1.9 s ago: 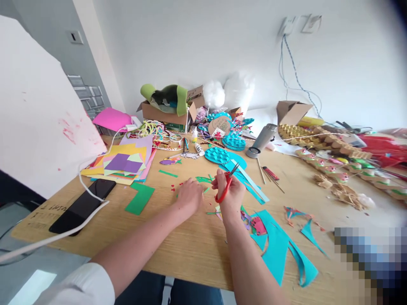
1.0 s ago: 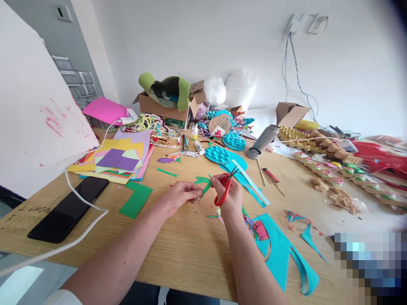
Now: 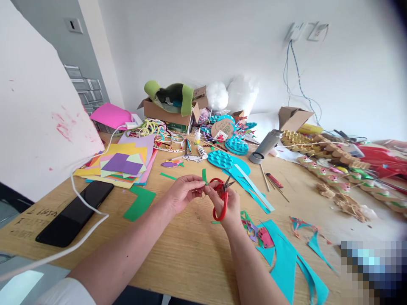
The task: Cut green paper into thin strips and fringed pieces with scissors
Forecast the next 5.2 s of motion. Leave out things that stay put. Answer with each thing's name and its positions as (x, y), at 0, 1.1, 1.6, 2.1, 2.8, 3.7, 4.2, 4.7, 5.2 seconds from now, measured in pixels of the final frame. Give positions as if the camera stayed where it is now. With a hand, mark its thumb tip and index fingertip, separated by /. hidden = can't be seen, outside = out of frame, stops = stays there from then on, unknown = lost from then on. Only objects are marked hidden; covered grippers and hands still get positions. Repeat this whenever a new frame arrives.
red-handled scissors: (223, 196) (210, 196) (247, 210) (291, 264) (225, 201) (220, 212) stops
small green paper strip: (205, 176) (199, 183) (189, 182) (194, 184) (200, 192) (198, 189) (198, 191) stops
teal foam sheet with curved cutouts: (286, 256) (286, 256) (286, 256) (284, 236) stops
left hand: (206, 183)/(204, 183) (200, 183)/(198, 180) (198, 180)/(194, 177) (205, 187)/(203, 181) (207, 196)/(209, 187) (208, 191)/(205, 183) (208, 193)/(206, 184) (209, 196)/(208, 187) (208, 196)/(209, 188)
right hand: (204, 187)/(207, 192) (203, 187)/(204, 188) (229, 201)/(238, 201) (276, 260)/(290, 259) (208, 195)/(211, 197) (204, 209)/(213, 225) stops

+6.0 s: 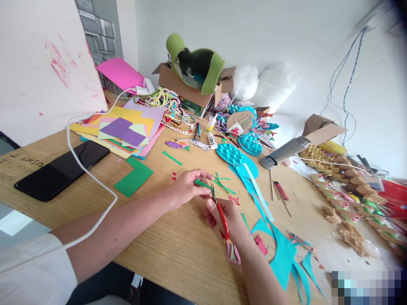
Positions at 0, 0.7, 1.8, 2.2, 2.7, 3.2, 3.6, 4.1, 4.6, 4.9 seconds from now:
small green paper strip: (202, 184) (202, 183) (204, 182) (208, 180) (207, 181) (208, 180) (211, 180) (213, 180) stops

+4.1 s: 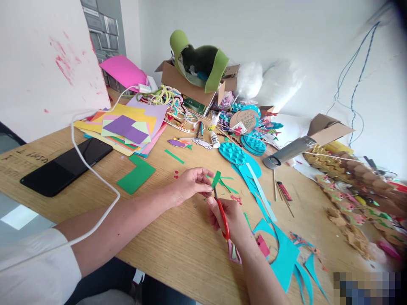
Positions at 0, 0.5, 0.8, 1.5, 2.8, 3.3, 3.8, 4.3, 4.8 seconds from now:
small green paper strip: (216, 179) (215, 179) (217, 180) (219, 182) (221, 186) (222, 191) (222, 192) stops

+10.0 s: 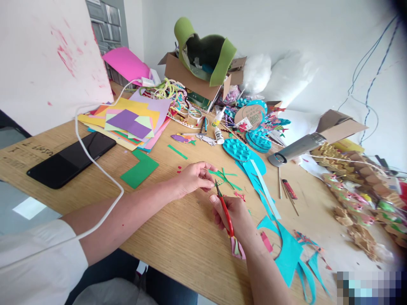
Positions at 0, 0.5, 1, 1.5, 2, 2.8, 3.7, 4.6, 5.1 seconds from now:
red-handled scissors: (225, 206) (220, 208) (218, 208) (243, 201) (242, 202) (224, 206) stops
small green paper strip: hidden hidden hidden (222, 195) (221, 189) (212, 179) stops
left hand: (216, 185)/(217, 173) (211, 183)/(218, 178) (219, 176)/(215, 181) (225, 193)/(223, 192) (221, 194)/(218, 191) (217, 178)/(211, 178) (218, 189)/(217, 188) stops
right hand: (206, 196)/(215, 217) (207, 197)/(217, 215) (206, 199)/(220, 213) (227, 186)/(225, 195) (227, 189)/(225, 195) (207, 196)/(217, 216) stops

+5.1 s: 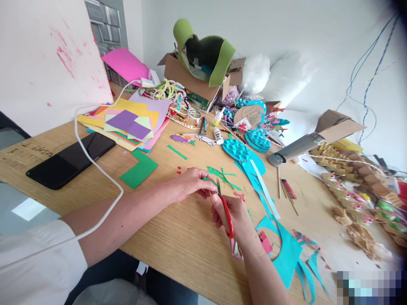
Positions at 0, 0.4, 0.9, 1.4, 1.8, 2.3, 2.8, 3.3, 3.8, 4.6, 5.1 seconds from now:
small green paper strip: (210, 180) (210, 180) (212, 179) (215, 177) (217, 177) (217, 178) (220, 179) (222, 180) (222, 181) (222, 186) (223, 188)

